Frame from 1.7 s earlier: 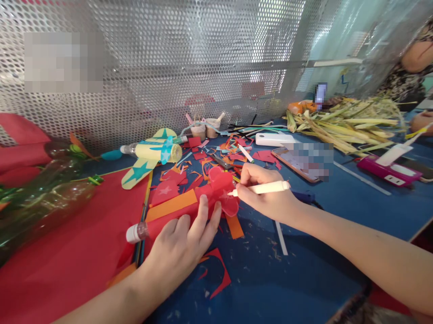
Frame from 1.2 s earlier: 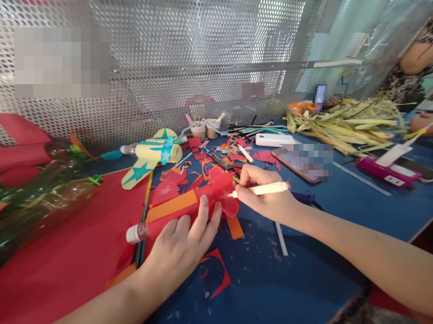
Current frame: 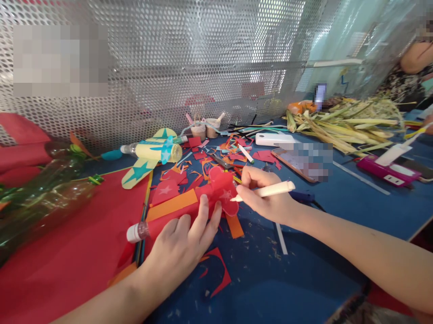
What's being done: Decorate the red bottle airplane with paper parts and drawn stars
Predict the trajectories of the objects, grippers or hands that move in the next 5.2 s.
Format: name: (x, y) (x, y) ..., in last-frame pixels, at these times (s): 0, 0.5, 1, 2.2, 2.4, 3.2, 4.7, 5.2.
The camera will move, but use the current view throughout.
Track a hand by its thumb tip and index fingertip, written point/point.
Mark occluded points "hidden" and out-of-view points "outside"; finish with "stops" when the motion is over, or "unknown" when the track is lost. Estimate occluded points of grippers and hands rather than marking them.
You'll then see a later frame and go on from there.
right hand: (235, 188)/(251, 195) (230, 191)/(246, 197) (230, 190)/(246, 196) (232, 188)/(248, 194) (231, 189)/(248, 195) (231, 191)/(247, 197) (239, 178)/(254, 187) (235, 181)/(251, 187)

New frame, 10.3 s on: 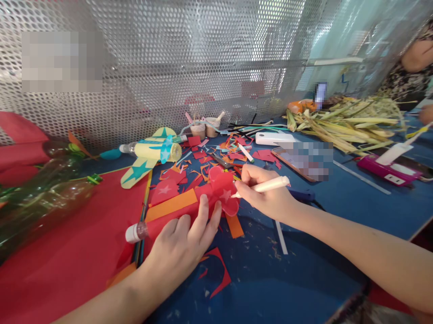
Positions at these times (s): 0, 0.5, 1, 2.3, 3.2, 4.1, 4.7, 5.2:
right hand: (236, 185)/(252, 191) (235, 185)/(251, 191) (233, 186)/(250, 192) (235, 185)/(252, 192) (238, 184)/(254, 201) (240, 179)/(255, 194) (236, 181)/(250, 193) (236, 181)/(251, 192)

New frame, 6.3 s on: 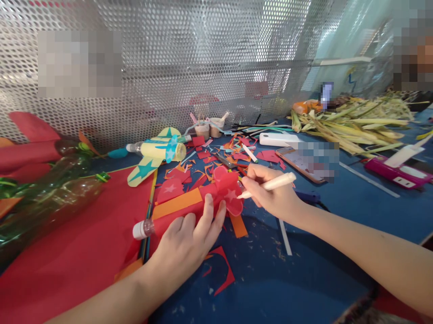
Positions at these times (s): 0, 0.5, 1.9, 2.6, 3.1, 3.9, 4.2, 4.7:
red bottle airplane: (190, 206) (191, 214) (198, 215) (200, 206) (201, 204) (198, 203) (194, 197) (197, 201)
white marker pen: (267, 186) (270, 169) (252, 182) (264, 173) (255, 177) (256, 174) stops
left hand: (202, 225)/(222, 206) (207, 240)/(231, 218) (162, 246)/(156, 208) (175, 241)/(162, 212) (133, 201)/(142, 209) (172, 235)/(160, 209) (166, 224)/(155, 205) (164, 225)/(159, 206)
right hand: (244, 177)/(259, 191) (246, 158)/(245, 168) (234, 179)/(234, 183) (242, 167)/(241, 170) (236, 174)/(237, 176) (238, 171)/(239, 174) stops

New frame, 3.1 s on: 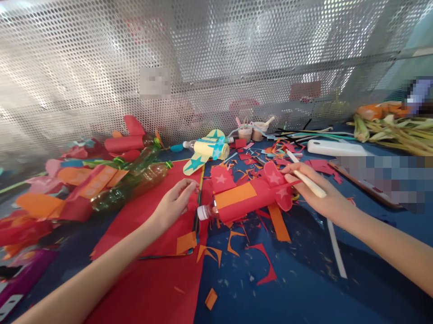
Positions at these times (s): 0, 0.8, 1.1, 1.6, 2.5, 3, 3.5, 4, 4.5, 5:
red bottle airplane: (245, 197) (243, 195) (242, 189) (244, 193) (245, 192) (245, 191) (244, 190) (241, 199) stops
white marker pen: (306, 181) (307, 178) (316, 177) (311, 178) (308, 177) (324, 169) (321, 160) (259, 190) (255, 196) (255, 199)
left hand: (196, 182)/(198, 190) (220, 216)/(211, 193) (218, 206)/(208, 189) (217, 206)/(211, 191) (220, 218)/(219, 198) (221, 212)/(220, 195) (221, 213)/(221, 196) (224, 220)/(221, 204) (225, 220)/(222, 206) (225, 221)/(221, 208)
right hand: (285, 175)/(284, 177) (287, 172)/(286, 176) (292, 168)/(289, 172) (289, 171)/(287, 174) (289, 173)/(287, 174) (298, 158)/(296, 162) (283, 154)/(291, 157) (240, 192)/(249, 194) (233, 199)/(245, 200) (233, 205)/(244, 204)

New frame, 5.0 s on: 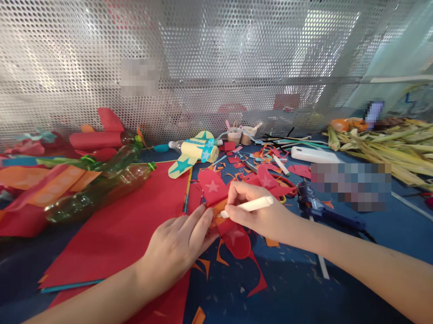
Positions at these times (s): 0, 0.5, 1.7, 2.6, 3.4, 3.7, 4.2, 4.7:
white marker pen: (248, 206) (253, 203) (259, 189) (255, 195) (259, 189) (262, 188) (267, 182) (264, 181)
right hand: (225, 213)/(237, 212) (233, 207)/(244, 208) (237, 189)/(250, 194) (231, 198)/(243, 200) (237, 188)/(249, 194) (236, 187)/(249, 193) (245, 185)/(257, 188) (246, 186)/(255, 187)

